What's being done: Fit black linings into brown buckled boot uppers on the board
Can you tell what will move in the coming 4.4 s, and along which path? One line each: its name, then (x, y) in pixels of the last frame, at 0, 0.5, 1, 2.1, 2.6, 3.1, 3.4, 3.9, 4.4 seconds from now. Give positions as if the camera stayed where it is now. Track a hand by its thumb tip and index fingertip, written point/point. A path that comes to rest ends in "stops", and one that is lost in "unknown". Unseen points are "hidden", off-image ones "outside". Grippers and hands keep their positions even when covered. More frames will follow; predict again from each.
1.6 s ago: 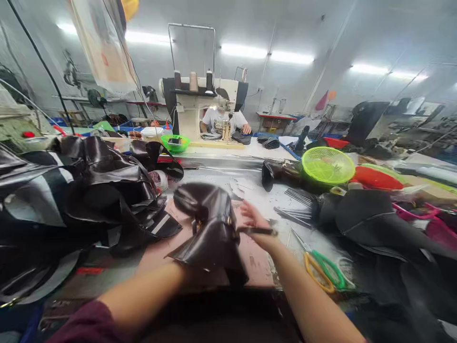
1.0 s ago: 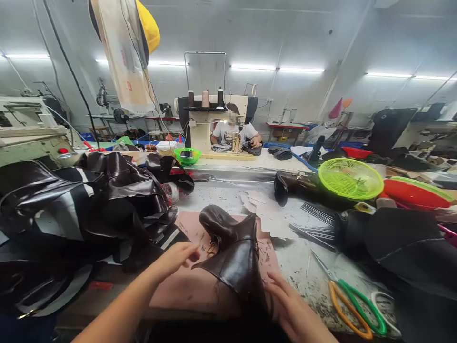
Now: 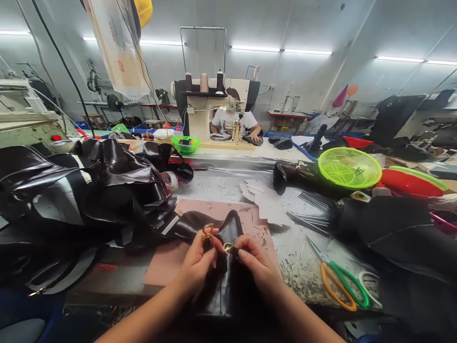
brown buckled boot upper: (223, 267) (226, 270) (226, 271) (233, 298) (226, 295) (228, 298) (227, 291) (222, 283) (231, 262)
left hand: (217, 251)/(220, 233) (222, 250)/(232, 242) (245, 267)/(252, 269) (234, 276)/(236, 269) (237, 293)/(235, 282) (232, 291)/(227, 280) (232, 286)/(226, 279) (232, 277)/(229, 265) (252, 288)/(248, 287)
right hand: (238, 251)/(236, 254) (242, 251)/(239, 250) (248, 257)/(242, 255) (250, 266)/(243, 274) (239, 257)/(234, 264) (235, 259)/(237, 252) (234, 257)/(237, 253) (247, 299)/(233, 280) (256, 281)/(257, 286)

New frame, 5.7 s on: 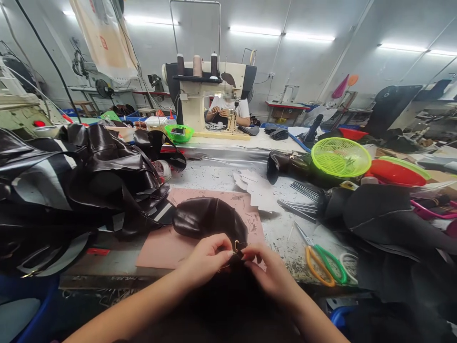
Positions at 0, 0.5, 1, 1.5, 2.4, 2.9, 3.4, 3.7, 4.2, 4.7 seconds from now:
brown buckled boot upper: (218, 231) (216, 230) (216, 229) (217, 230) (217, 225) (221, 223) (218, 220) (219, 222) (219, 222) (217, 257)
left hand: (235, 253)/(230, 257) (240, 258)/(233, 260) (241, 255)/(235, 257) (240, 252)/(238, 259) (234, 241)/(233, 246) (233, 237)/(230, 242) (228, 232)/(225, 238) (230, 238)/(227, 242) (227, 235)/(224, 240) (220, 226)/(217, 211)
right hand: (247, 262)/(241, 255) (238, 260)/(235, 258) (242, 263)/(241, 252) (244, 263)/(240, 267) (236, 257)/(244, 275) (232, 257)/(236, 279) (231, 267)/(232, 268) (235, 263)/(230, 267) (230, 258)/(232, 271) (239, 227)/(234, 226)

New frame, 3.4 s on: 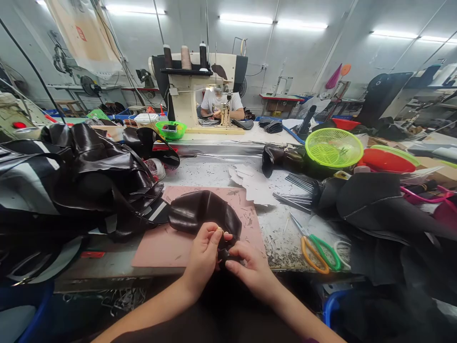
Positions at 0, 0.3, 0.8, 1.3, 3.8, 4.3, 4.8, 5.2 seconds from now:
brown buckled boot upper: (213, 217) (214, 219) (214, 219) (213, 256) (227, 202) stops
black boot lining: hidden hidden hidden hidden outside (430, 325) (426, 303) (331, 242)
left hand: (221, 229)/(219, 234) (224, 235)/(221, 239) (221, 232)/(218, 236) (213, 223)/(210, 208) unknown
right hand: (225, 263)/(227, 264) (229, 259)/(225, 263) (225, 254)/(227, 267) (233, 223)/(229, 222) outside unknown

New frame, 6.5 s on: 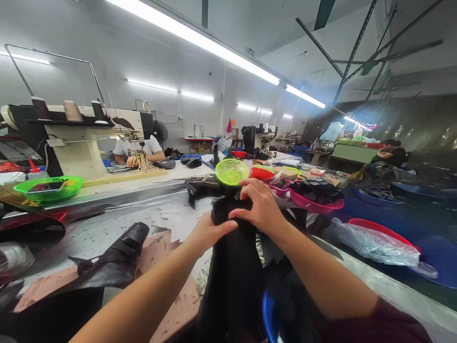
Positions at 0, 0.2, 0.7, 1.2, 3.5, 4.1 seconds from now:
brown buckled boot upper: (100, 278) (100, 278) (100, 278) (100, 278) (79, 312) outside
black boot lining: (234, 262) (233, 257) (239, 235) hidden (111, 253) (104, 287)
left hand: (234, 219)/(234, 210) (232, 222)/(228, 207) (207, 260)/(210, 257) (110, 328)/(111, 298) (107, 283)/(111, 281) (70, 307)/(85, 290)
right hand: (231, 209)/(242, 197) (241, 215)/(241, 197) (248, 198)/(251, 194) unknown

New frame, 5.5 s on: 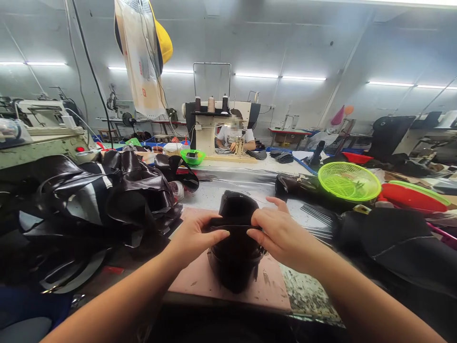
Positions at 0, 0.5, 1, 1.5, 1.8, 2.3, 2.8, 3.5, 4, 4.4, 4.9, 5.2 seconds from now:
brown buckled boot upper: (236, 259) (233, 259) (236, 261) (238, 264) (258, 283) (257, 287) (258, 294) (261, 291) (264, 284) (271, 284) (272, 277) (278, 271)
black boot lining: (236, 224) (233, 224) (236, 227) (238, 234) (250, 237) (249, 241) (250, 252) (252, 248) (259, 237) (255, 238) (264, 231) (267, 226)
left hand: (230, 232)/(229, 229) (230, 231)/(226, 230) (222, 238)/(227, 238) (223, 246)/(233, 248) (239, 249)/(233, 252) (234, 250)/(236, 250) (224, 257)/(238, 266) (235, 257)/(250, 257) (247, 240)/(248, 237) (235, 244)/(260, 247) (252, 238)/(259, 239) (261, 233)/(256, 232)
right hand: (250, 227)/(258, 234) (250, 228)/(258, 236) (250, 231)/(258, 237) (250, 236)/(261, 241) (253, 246)/(267, 249) (255, 244)/(267, 255) (267, 257)/(284, 256) (267, 250)/(282, 255) (280, 247)/(297, 251) (267, 240)/(288, 248) (284, 231)/(301, 236) (276, 231)/(284, 231)

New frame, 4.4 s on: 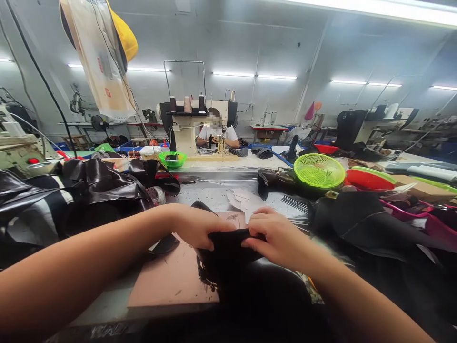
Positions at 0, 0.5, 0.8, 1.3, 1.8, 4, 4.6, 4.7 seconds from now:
brown buckled boot upper: (246, 286) (247, 279) (253, 271) (252, 279) (259, 268) (236, 254) (242, 268) (232, 260)
black boot lining: (230, 241) (238, 233) (241, 227) (237, 232) (235, 222) hidden hidden hidden
left hand: (210, 250)/(236, 250) (228, 242)/(234, 241) (236, 235)/(231, 234) (231, 233)/(225, 237) (229, 232)/(231, 234) (177, 263)/(194, 265) (189, 273)/(210, 270) (177, 256)/(198, 260)
right hand: (243, 240)/(261, 247) (257, 230)/(272, 232) (250, 231)/(258, 230) (249, 257)/(238, 250) (243, 236)/(251, 229) (267, 241)/(262, 235) (259, 247)/(257, 249) (256, 245)/(252, 241)

